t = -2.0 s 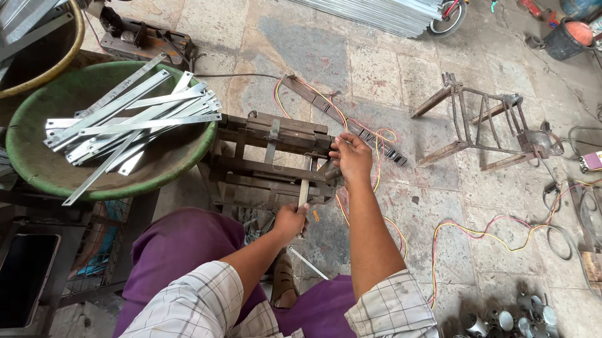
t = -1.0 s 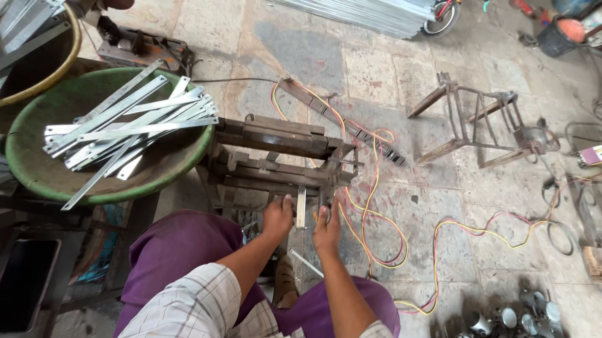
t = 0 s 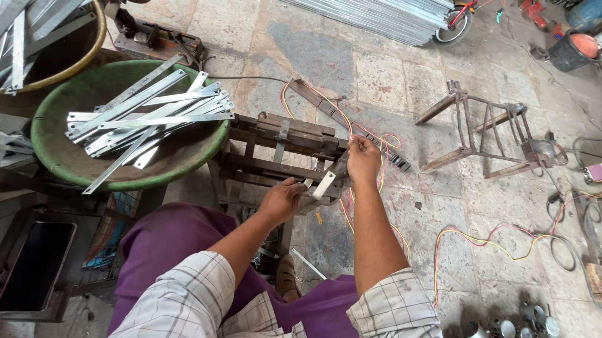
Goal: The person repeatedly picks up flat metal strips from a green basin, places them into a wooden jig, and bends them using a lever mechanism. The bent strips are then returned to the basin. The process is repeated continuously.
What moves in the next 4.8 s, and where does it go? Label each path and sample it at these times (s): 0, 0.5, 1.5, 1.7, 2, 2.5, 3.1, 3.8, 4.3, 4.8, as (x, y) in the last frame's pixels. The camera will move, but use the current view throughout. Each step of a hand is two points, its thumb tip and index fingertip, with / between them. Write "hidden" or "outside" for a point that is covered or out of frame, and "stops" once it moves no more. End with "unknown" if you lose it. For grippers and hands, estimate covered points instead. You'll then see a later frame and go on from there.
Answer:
bending jig lever handle: (341, 163) (343, 163) (337, 164) (340, 163) (339, 165) (336, 169) (337, 177) (341, 168) stops
flat galvanized metal strip: (166, 120) (166, 120) (155, 112) (200, 100) (300, 196) (299, 221) (306, 209) (315, 212) (330, 199) (303, 213)
left hand: (300, 192)/(306, 187) (313, 217)/(312, 216) (149, 132)/(150, 129) (177, 130)/(183, 125) (298, 215)/(297, 207) (298, 219)/(300, 213) (306, 211)/(304, 207) (304, 204)/(311, 191) (315, 216)/(314, 215) (307, 241)/(301, 240)
right hand: (351, 137)/(350, 138) (351, 136)/(350, 135) (347, 141)/(347, 138) (348, 140)/(349, 137) (349, 140)/(348, 139) (344, 144)/(345, 142) (337, 175)/(340, 169) (343, 169)/(354, 158) (348, 142)/(348, 139) (349, 142)/(351, 138)

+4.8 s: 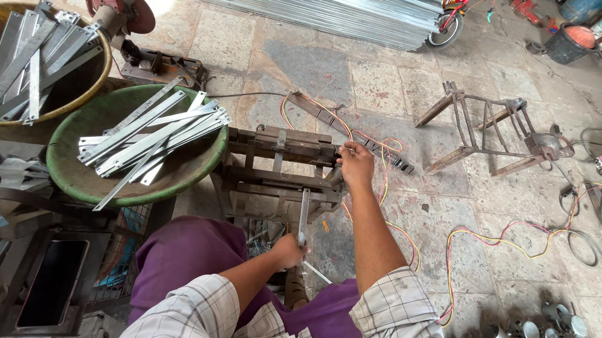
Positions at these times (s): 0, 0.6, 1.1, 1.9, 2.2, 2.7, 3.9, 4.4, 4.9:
bending jig lever handle: (336, 172) (332, 171) (334, 180) (335, 201) (336, 174) (335, 172) (336, 171) (336, 171) (339, 175)
flat galvanized metal strip: (304, 221) (307, 202) (307, 202) (311, 213) (321, 190) (316, 189) hidden hidden hidden
flat galvanized metal strip: hidden hidden hidden hidden hidden hidden hidden (140, 148) (310, 232)
left hand: (310, 248)/(304, 248) (313, 220)/(307, 222) (313, 218)/(308, 222) (300, 213)/(304, 198) (308, 198)/(314, 191) (308, 207)/(306, 207) (162, 149)/(160, 142) (142, 139)/(142, 136) (309, 239)/(307, 229)
right hand: (342, 149)/(344, 145) (338, 146)/(340, 143) (338, 168)/(339, 163) (336, 208)/(351, 195) (340, 170)/(346, 163) (339, 149)/(344, 145) (342, 147)/(341, 144) stops

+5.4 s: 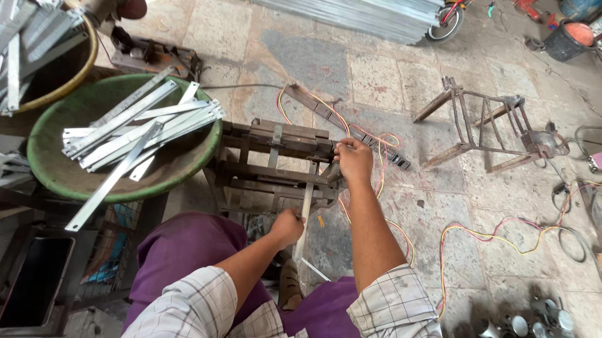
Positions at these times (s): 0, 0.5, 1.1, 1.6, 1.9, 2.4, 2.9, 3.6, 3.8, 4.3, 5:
bending jig lever handle: (334, 169) (332, 178) (332, 201) (332, 166) (332, 170) (330, 171) (333, 167) (329, 167) (332, 170) (330, 201) (341, 165)
flat galvanized metal strip: (304, 221) (308, 218) (313, 209) (328, 188) (319, 198) (299, 218) (303, 196) (308, 195) (308, 196) (308, 209) (335, 188)
left hand: (303, 219)/(302, 214) (308, 214)/(307, 208) (304, 212)/(311, 194) (322, 200)/(318, 195) (310, 220)/(307, 208) (300, 228)/(303, 230) (306, 198)/(307, 204) (310, 201)/(310, 206) (310, 200)/(311, 207) (299, 202)/(301, 191) (318, 213)/(316, 211)
right hand: (340, 145)/(340, 142) (334, 170)/(337, 162) (350, 194)/(363, 182) (335, 131)/(342, 128) (337, 138)/(344, 137) (335, 141)/(341, 136) (334, 138)/(341, 133) (330, 142)/(339, 137) (325, 163)/(337, 152) (337, 205)/(349, 192) (349, 136)/(348, 138)

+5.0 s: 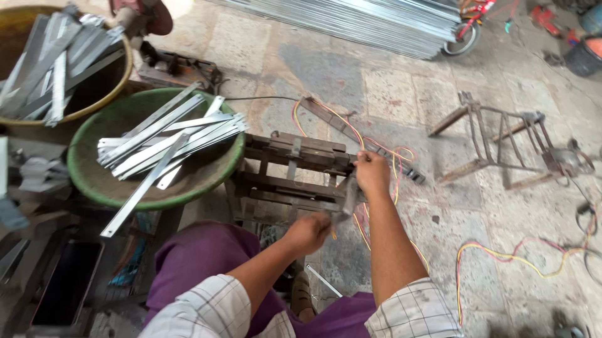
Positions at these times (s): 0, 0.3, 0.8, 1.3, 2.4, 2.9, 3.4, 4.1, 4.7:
bending jig lever handle: (352, 182) (349, 181) (346, 179) (355, 183) (349, 186) (345, 218) (349, 181) (347, 185) (342, 187)
flat galvanized metal strip: (346, 205) (305, 226) hidden hidden hidden hidden hidden hidden hidden
flat galvanized metal strip: (146, 183) (146, 183) (129, 188) (322, 245) (323, 223) (326, 237) (332, 210) (319, 221) (316, 237)
left hand: (329, 230)/(327, 228) (300, 224)/(302, 213) (159, 171)/(154, 164) (320, 240)/(323, 236) (321, 221)/(322, 217) (314, 220)/(315, 213) (324, 208)/(326, 202) (323, 241)/(318, 236) (316, 247)/(319, 259)
right hand: (360, 154)/(359, 155) (358, 154)/(357, 156) (354, 152)/(354, 154) (364, 156)/(362, 155) (353, 165)/(352, 163) (343, 227)/(355, 211) (362, 166)/(360, 161) (356, 160)/(357, 157) (351, 161)/(351, 157)

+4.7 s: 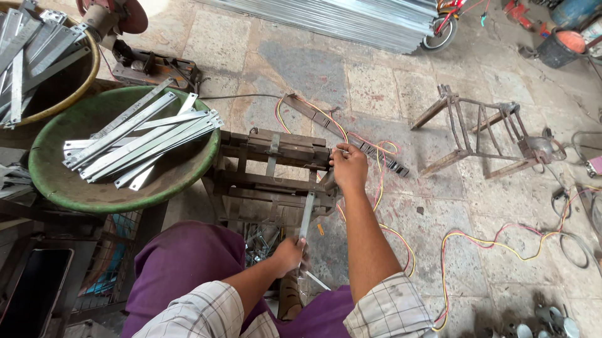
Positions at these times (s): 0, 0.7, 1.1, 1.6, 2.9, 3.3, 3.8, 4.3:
bending jig lever handle: (329, 177) (329, 175) (328, 175) (335, 207) (335, 170) stops
flat galvanized metal strip: (305, 228) (304, 204) (305, 204) (315, 214) hidden hidden hidden hidden
dull metal strip with printed markings: (132, 108) (132, 108) (132, 108) (132, 108) (132, 108) (140, 99) (150, 102) (151, 105)
left hand: (305, 239)/(308, 250) (307, 217)/(307, 222) (308, 215)/(307, 221) (304, 207)/(302, 208) (257, 189)/(259, 182) (167, 129)/(141, 101) (178, 141)/(145, 117) (139, 147)/(153, 126)
right hand: (337, 151)/(337, 147) (335, 149)/(336, 146) (333, 152)/(334, 150) (336, 214)/(349, 203) (349, 134)/(346, 142) stops

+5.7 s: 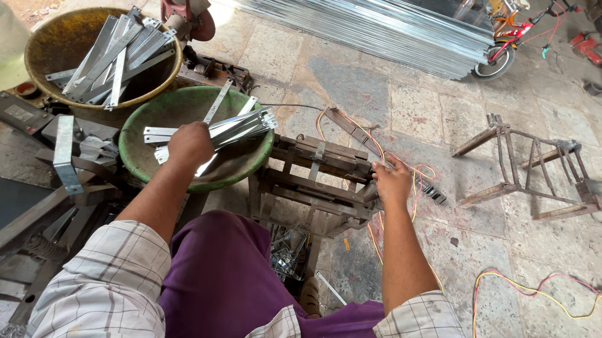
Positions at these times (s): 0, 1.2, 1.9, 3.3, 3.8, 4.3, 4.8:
bending jig lever handle: (370, 189) (368, 193) (369, 217) (367, 196) stops
flat galvanized metal strip: (224, 129) (334, 238) (339, 248) (334, 242) (341, 232) (337, 230) (343, 215)
left hand: (202, 144)/(205, 137) (339, 226)/(339, 230) (342, 222)/(341, 228) (336, 254)/(339, 261) (344, 244)/(344, 251) (341, 235)/(340, 251) (344, 224)/(343, 241)
right hand: (374, 165)/(385, 159) (372, 166)/(380, 162) (369, 214)/(376, 205) (372, 167)/(371, 173) stops

